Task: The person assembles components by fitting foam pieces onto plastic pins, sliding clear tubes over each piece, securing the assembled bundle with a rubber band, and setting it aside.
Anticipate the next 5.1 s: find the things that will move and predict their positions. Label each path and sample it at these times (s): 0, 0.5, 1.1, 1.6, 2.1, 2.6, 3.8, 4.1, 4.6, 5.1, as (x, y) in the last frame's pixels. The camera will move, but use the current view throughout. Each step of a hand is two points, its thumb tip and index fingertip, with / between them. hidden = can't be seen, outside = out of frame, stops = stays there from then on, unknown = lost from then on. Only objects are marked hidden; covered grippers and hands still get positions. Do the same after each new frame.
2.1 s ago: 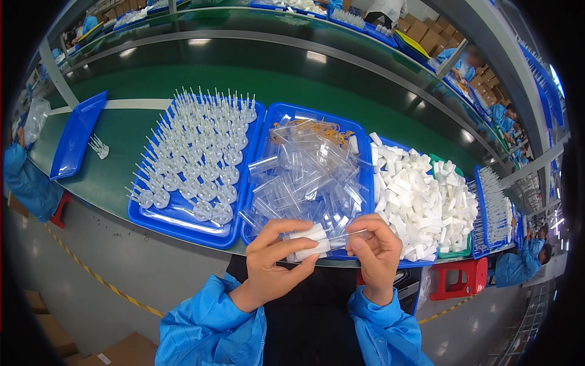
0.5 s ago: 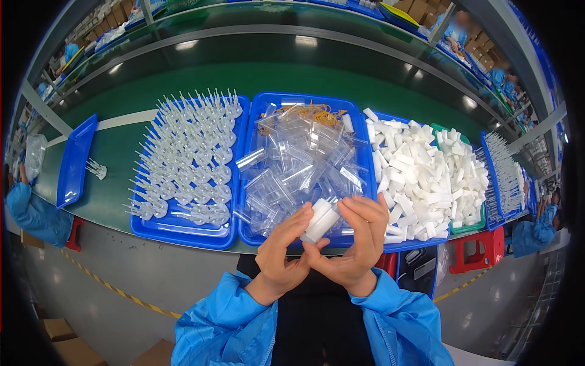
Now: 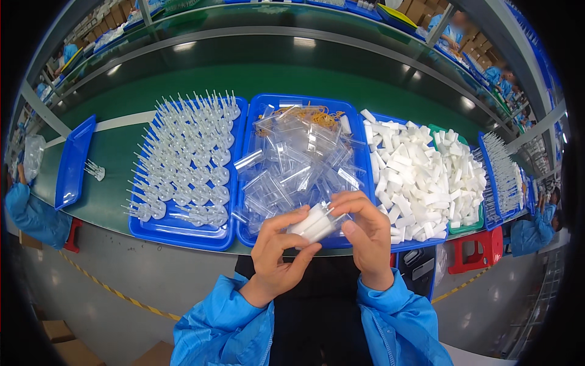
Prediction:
pin holder with white foam bundle: (314, 225) (292, 220) (295, 201) (296, 195) (300, 197) (302, 199) (321, 199) (310, 194) (311, 203) (308, 206)
clear plastic tube: hidden (357, 218) (362, 188) (345, 186) (337, 192) (338, 194) (328, 200) hidden hidden hidden
left hand: (319, 246)/(309, 237) (299, 235)/(291, 218) (302, 220)/(295, 200) (305, 214)/(298, 194) (309, 216)/(304, 194) (311, 213)/(309, 194) (327, 220)/(306, 191) (315, 217)/(306, 195) (311, 222)/(306, 204) (309, 224)/(307, 201)
right hand: (337, 227)/(336, 215) (343, 233)/(345, 213) (350, 209)/(357, 177) (345, 192)/(358, 170) (343, 196)/(361, 175) (339, 199)/(361, 180) (302, 218)/(346, 181) (333, 207)/(353, 175) (340, 211)/(343, 193) (339, 215)/(339, 196)

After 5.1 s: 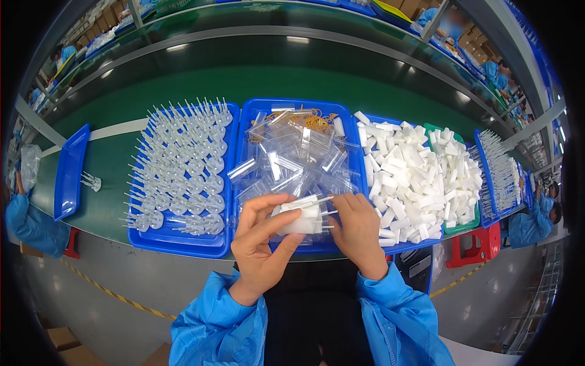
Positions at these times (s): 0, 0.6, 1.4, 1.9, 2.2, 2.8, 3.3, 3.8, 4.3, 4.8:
pin holder with white foam bundle: (302, 217) (298, 218) (307, 228) (315, 231) (306, 227) (302, 224) (304, 224) (301, 222) (305, 226) (311, 215)
clear plastic tube: hidden (355, 205) (346, 218) (347, 217) (345, 211) (355, 209) (359, 218) (341, 224) (341, 225) (340, 210)
left hand: (303, 234)/(300, 213) (300, 234)/(295, 212) (306, 241)/(308, 220) (313, 249)/(318, 229) (310, 247)/(313, 223) (309, 242)/(305, 220) (312, 242)/(307, 219) (309, 240)/(304, 219) (311, 240)/(310, 222) (314, 237)/(315, 211)
right hand: (334, 219)/(333, 201) (350, 208)/(348, 188) (332, 241)/(331, 205) (325, 227)/(326, 209) (333, 220)/(329, 196) (370, 202)/(357, 185) (380, 214)/(378, 206) (355, 225)/(360, 208) (350, 226)/(359, 211) (331, 224)/(356, 191)

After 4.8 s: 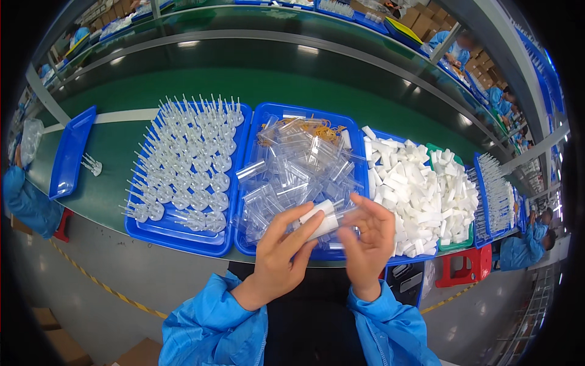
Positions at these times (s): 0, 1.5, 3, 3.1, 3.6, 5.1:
pin holder with white foam bundle: (317, 221) (306, 229) (308, 235) (309, 235) (309, 237) (322, 233)
clear plastic tube: hidden (349, 232) (362, 231) (364, 226) (349, 237) (341, 223)
left hand: (318, 242)/(323, 216) (306, 247)/(300, 226) (313, 247)/(309, 228) (315, 246)/(309, 228) (316, 248)/(310, 231) (325, 248)/(324, 224)
right hand: (336, 231)/(362, 201) (357, 238)/(353, 226) (355, 244)/(363, 223) (360, 240)/(369, 217) (356, 243)/(365, 220) (308, 247)/(360, 202)

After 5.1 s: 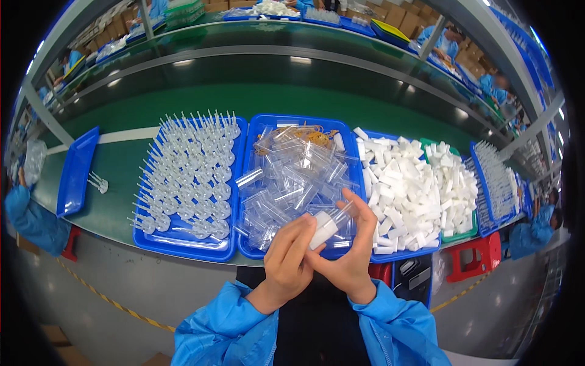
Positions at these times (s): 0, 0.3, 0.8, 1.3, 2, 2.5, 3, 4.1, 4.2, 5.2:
pin holder with white foam bundle: (319, 231) (320, 231) (318, 234) (321, 232) (306, 239) (303, 246) (290, 236) (279, 236) (280, 235) (289, 242)
clear plastic tube: (336, 220) (324, 230) hidden hidden hidden hidden hidden hidden hidden hidden
left hand: (324, 246)/(319, 222) (325, 247)/(307, 222) (293, 229)/(312, 218) (298, 231)/(322, 223) (301, 271)/(289, 208) (298, 274)/(295, 221) (281, 239)/(286, 202) (265, 241)/(275, 209) (266, 241)/(276, 210) (279, 245)/(288, 223)
right hand: (307, 245)/(352, 198) (306, 247)/(343, 205) (349, 248)/(338, 186) (344, 212)/(322, 185) (300, 263)/(315, 206) (298, 268)/(307, 221) (293, 255)/(295, 203) (332, 128)/(328, 126) (330, 134)/(328, 133) (323, 129)/(325, 126)

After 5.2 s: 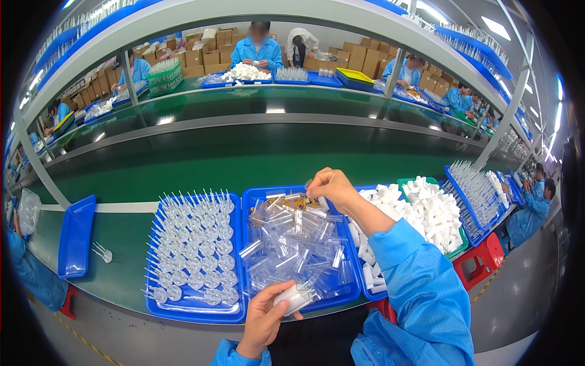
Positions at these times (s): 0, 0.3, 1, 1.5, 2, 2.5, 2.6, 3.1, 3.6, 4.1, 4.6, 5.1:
pin holder with white foam bundle: (294, 298) (294, 297) (293, 294) (288, 293) (288, 285) (292, 286) (298, 293) (286, 289) (279, 289) (299, 290) (313, 297) (327, 299)
yellow rubber band: (307, 194) (303, 256) (316, 274) (321, 302) (338, 291) (313, 281) (296, 283) (308, 299) (296, 296) (298, 289) (304, 298) hidden
left hand: (286, 302)/(291, 283) (287, 304)/(293, 282) (276, 297)/(284, 277) (262, 303)/(271, 279) (293, 301)/(282, 287) (292, 300)/(284, 279) (295, 303)/(290, 282) (271, 306)/(266, 281) (276, 303)/(259, 290) (303, 307)/(307, 307) (309, 312)/(293, 289) (323, 309)/(317, 278)
right hand: (307, 196)/(309, 193) (302, 253)/(303, 251) (315, 302)/(303, 260) (327, 302)/(325, 299) (341, 296)/(316, 259) (308, 300)/(308, 263) (298, 305)/(295, 268) (335, 292)/(330, 301) (327, 299)/(302, 279) (307, 300)/(301, 276) (288, 316)/(286, 275) (314, 310)/(318, 286)

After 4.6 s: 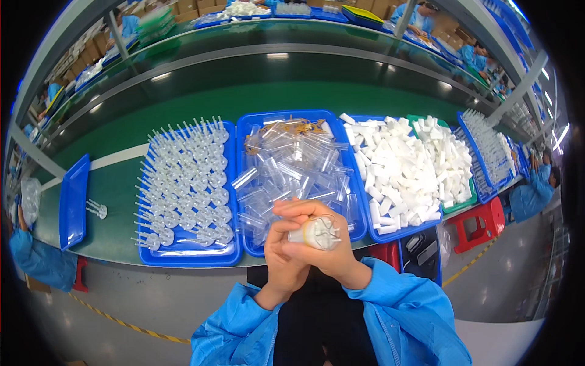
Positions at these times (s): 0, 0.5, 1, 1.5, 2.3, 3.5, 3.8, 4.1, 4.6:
pin holder with white foam bundle: (315, 234) (331, 237) (441, 164) (169, 217) (128, 202) stops
white plastic pin holder: (97, 210) (97, 210) (97, 210) (97, 210) (103, 204) (354, 224) stops
white foam piece: hidden hidden hidden hidden (403, 204) (411, 207) (380, 216) (362, 223) (358, 231)
left hand: (310, 253)/(293, 224) (326, 249)/(320, 212) (364, 263)/(368, 236) (189, 223)/(159, 208) (114, 211)/(99, 210) (344, 244)/(336, 211) (354, 250)/(348, 221) (353, 247)/(347, 221) (344, 244)/(342, 220)
right hand: (285, 257)/(285, 207) (316, 250)/(322, 221) (440, 170)/(446, 151) (359, 235)/(346, 182) (404, 214)/(404, 198) (415, 206)/(423, 192) (385, 220)/(394, 207) (373, 230)/(377, 214) (405, 201)/(405, 185)

